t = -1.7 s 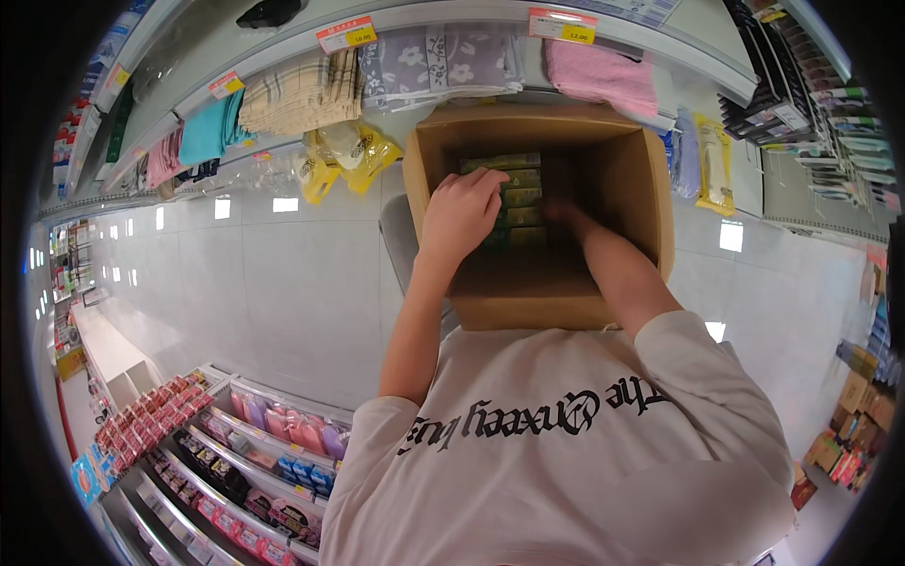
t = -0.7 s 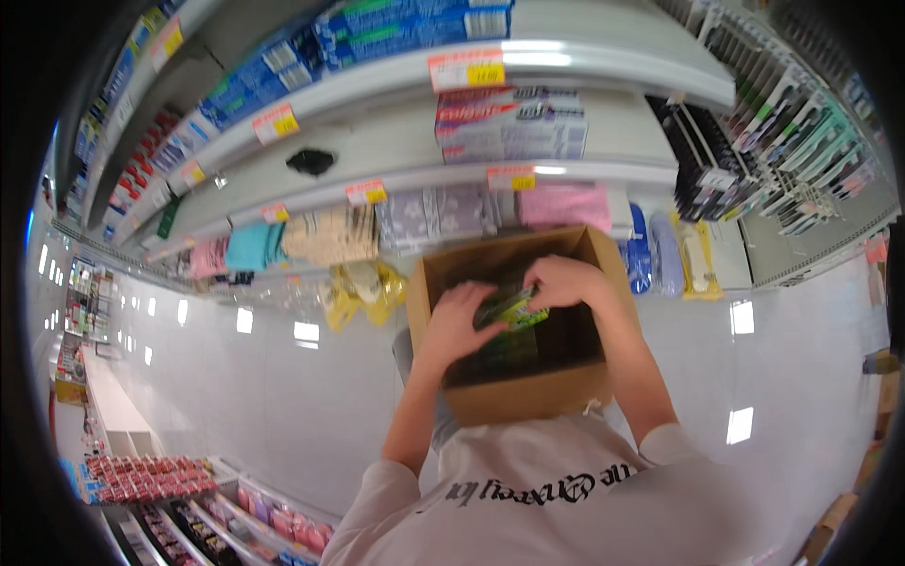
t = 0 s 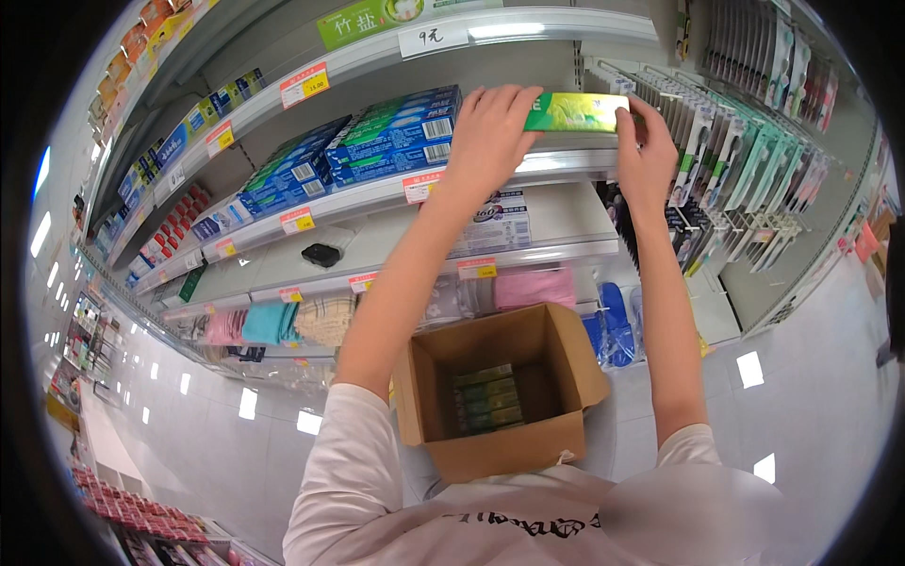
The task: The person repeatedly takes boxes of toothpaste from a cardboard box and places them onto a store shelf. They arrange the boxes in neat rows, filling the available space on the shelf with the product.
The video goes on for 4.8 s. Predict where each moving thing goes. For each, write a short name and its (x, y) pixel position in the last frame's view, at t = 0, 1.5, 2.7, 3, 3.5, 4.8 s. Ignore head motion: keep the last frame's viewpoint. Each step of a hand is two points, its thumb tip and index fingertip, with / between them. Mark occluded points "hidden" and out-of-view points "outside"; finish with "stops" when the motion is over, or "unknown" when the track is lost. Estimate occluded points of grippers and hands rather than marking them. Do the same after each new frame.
green Darlie toothpaste box: (563, 112) hidden hidden (547, 137) stops
green Darlie toothpaste box: hidden hidden hidden (483, 388) (512, 343) (539, 116)
left hand: (537, 139)/(541, 99) (445, 434)/(470, 383) (444, 371)/(446, 365) (450, 372)/(449, 362) (475, 353)/(450, 324) (518, 112)/(482, 108)
right hand: (620, 116)/(626, 105) (546, 292)/(542, 285) (513, 421)/(521, 419) (499, 412)/(502, 397) (565, 350)/(570, 321) (578, 104)/(588, 121)

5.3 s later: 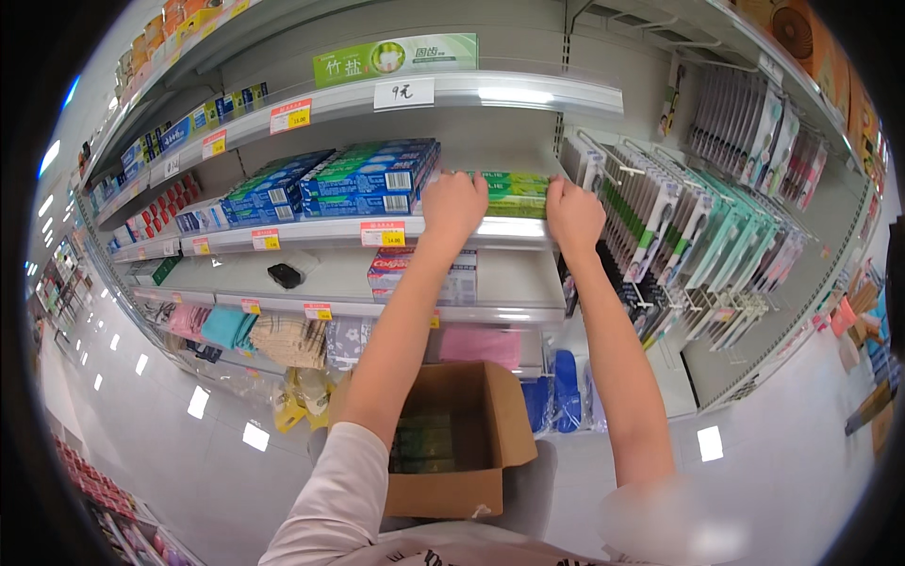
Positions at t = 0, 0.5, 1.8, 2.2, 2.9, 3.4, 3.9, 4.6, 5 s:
green Darlie toothpaste box: hidden hidden hidden hidden hidden (430, 423) (477, 410) (509, 219) (527, 146)
left hand: (478, 175)/(462, 191) (491, 172)/(468, 191) (490, 273)/(477, 247) (445, 442)/(446, 436) (459, 467)/(463, 457) (442, 440)/(475, 404) (454, 431)/(462, 369) (483, 247)/(481, 212) (521, 209)/(506, 186)
right hand: (554, 178)/(557, 197) (564, 175)/(563, 186) (577, 167)/(585, 168) (455, 420)/(448, 416) (448, 459)/(446, 445) (472, 430)/(487, 390) (473, 434)/(506, 383) (570, 246)/(566, 230) (554, 167)/(548, 139)

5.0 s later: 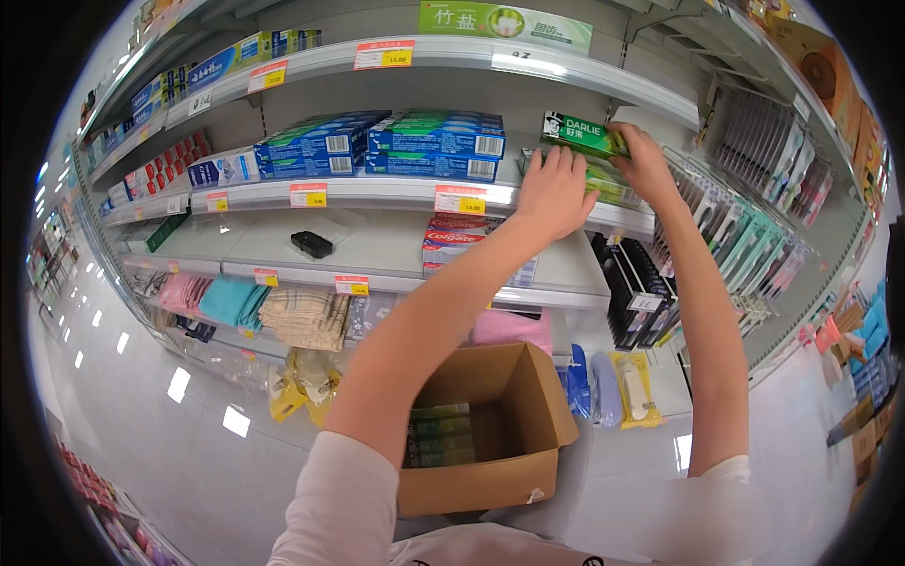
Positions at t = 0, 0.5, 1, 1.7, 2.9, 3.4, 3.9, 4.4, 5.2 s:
green Darlie toothpaste box: (588, 136) (554, 155) (553, 154) hidden hidden hidden (586, 154) (586, 154) hidden
green Darlie toothpaste box: hidden hidden hidden hidden hidden (491, 416) (576, 266) (578, 124) (545, 146)
left hand: (588, 193)/(574, 169) (582, 188)/(565, 167) (581, 185)/(562, 163) (462, 410)/(456, 407) (436, 448)/(437, 441) (471, 441)/(471, 413) (571, 303)/(594, 270) (594, 179)/(572, 162) (593, 186)/(571, 173)
right hand: (614, 159)/(613, 132) (564, 152)/(565, 152) (561, 152)/(563, 149) (488, 386)/(483, 393) (474, 409)/(462, 401) (482, 387)/(470, 365) (612, 296)/(613, 248) (600, 145)/(588, 111) (556, 158)/(549, 148)

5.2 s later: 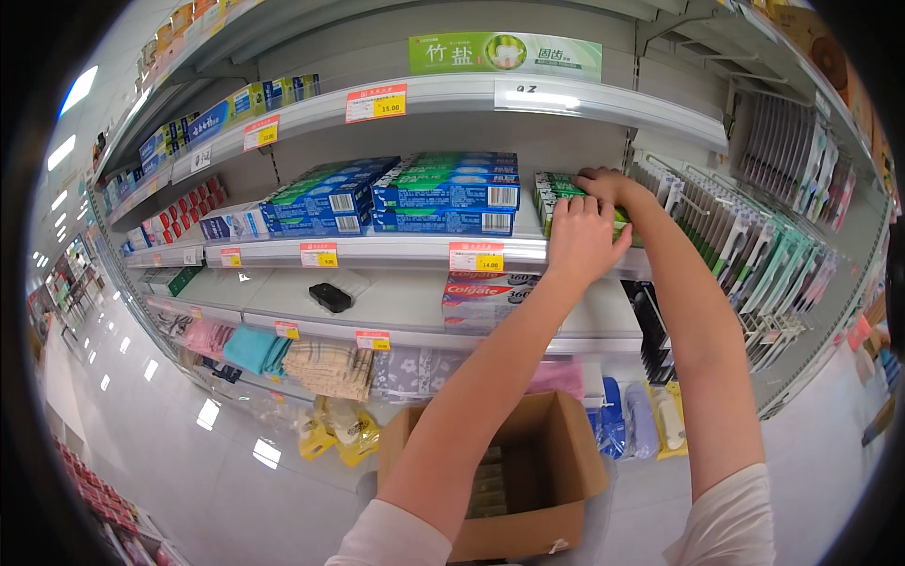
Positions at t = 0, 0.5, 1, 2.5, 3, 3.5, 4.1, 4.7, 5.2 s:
green Darlie toothpaste box: hidden hidden hidden hidden hidden hidden (501, 445) (592, 402) (653, 179)
left hand: (624, 226)/(601, 213) (626, 229)/(601, 216) (575, 381)/(581, 371) (451, 490)/(455, 464) (457, 487)/(459, 479) (469, 489)/(465, 482) (466, 463)/(478, 434) (562, 422)/(588, 387) (609, 231)/(596, 191)
right hand: (584, 192)/(576, 181) (584, 159)/(587, 149) (585, 336)/(584, 329) (520, 428)/(521, 429) (521, 433)/(521, 436) (522, 429)/(521, 430) (526, 444)/(527, 414) (623, 421)/(613, 387) (690, 220)/(692, 185)

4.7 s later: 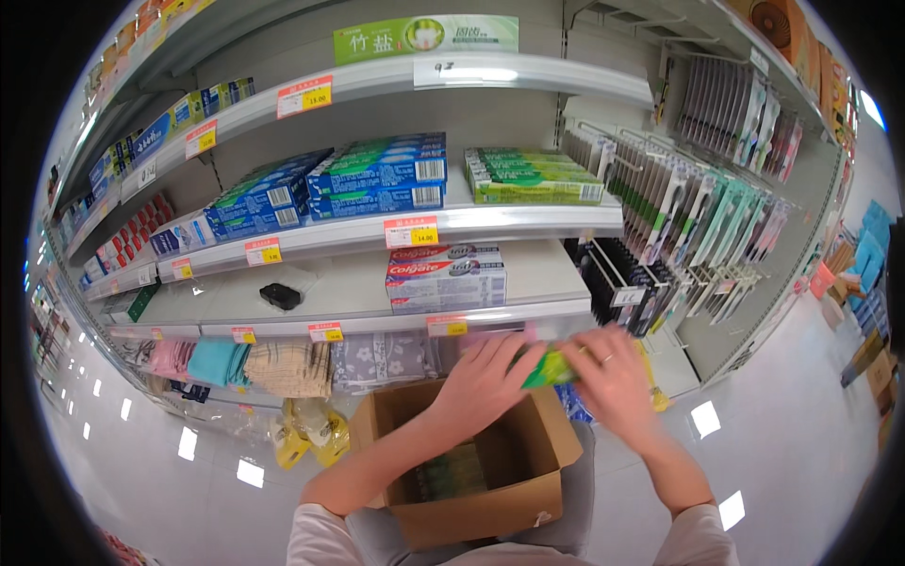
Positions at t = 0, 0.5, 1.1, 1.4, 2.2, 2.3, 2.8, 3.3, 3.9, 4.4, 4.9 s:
green Darlie toothpaste box: (549, 364) (586, 143) (516, 131) (505, 146) hidden hidden hidden hidden hidden (520, 148) (520, 148)
green Darlie toothpaste box: hidden hidden hidden hidden hidden hidden hidden hidden hidden (478, 440) (573, 381)
left hand: (521, 386)/(540, 347) (543, 195)/(526, 158) (542, 188)/(525, 185) (535, 190)/(520, 186) (527, 183)/(522, 173) (529, 199)/(532, 189) (443, 459)/(444, 455) (462, 458)/(465, 456) (480, 456)/(475, 452) (480, 461)/(501, 420) (528, 424)/(526, 360)
right hand: (582, 378)/(565, 344) (625, 177)/(623, 144) (543, 134)/(534, 119) (540, 156)/(526, 142) (546, 151)/(522, 126) (563, 218)/(547, 203) (476, 412)/(466, 416) (494, 437)/(478, 436) (484, 439)/(473, 437) (502, 442)/(502, 391) (547, 417)/(581, 339)

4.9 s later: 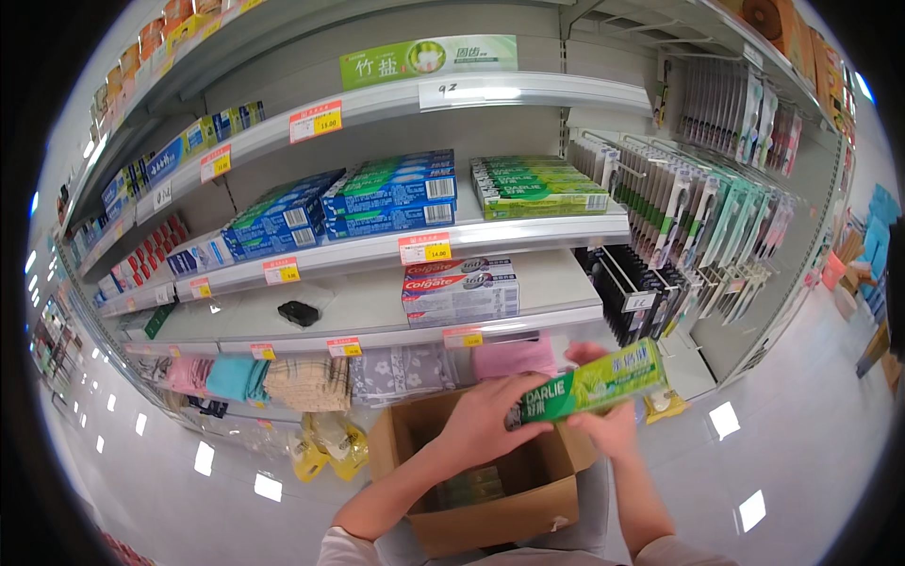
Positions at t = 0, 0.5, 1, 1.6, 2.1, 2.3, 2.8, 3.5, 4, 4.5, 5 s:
green Darlie toothpaste box: (585, 386) (575, 198) (535, 134) (510, 143) (504, 157) stops
green Darlie toothpaste box: hidden hidden hidden hidden hidden hidden hidden hidden hidden (524, 434) (549, 304)
left hand: (543, 430)/(539, 368) (534, 232)/(549, 186) (545, 201)/(528, 199) (559, 206)/(540, 201) (554, 211)/(538, 198) (550, 209)/(535, 197) (538, 377)/(543, 369) (473, 467)/(469, 464) (457, 485)/(457, 481) (500, 454)/(505, 426) (492, 332)/(499, 272)
right hand: (561, 423)/(592, 345) (603, 225)/(597, 187) (562, 147)/(549, 124) (523, 146)/(519, 144) (521, 158)/(521, 156) (528, 157)/(517, 152) (568, 361)/(552, 357) (534, 483)/(516, 474) (526, 492)/(512, 481) (564, 421)/(570, 388) (599, 319)/(612, 278)

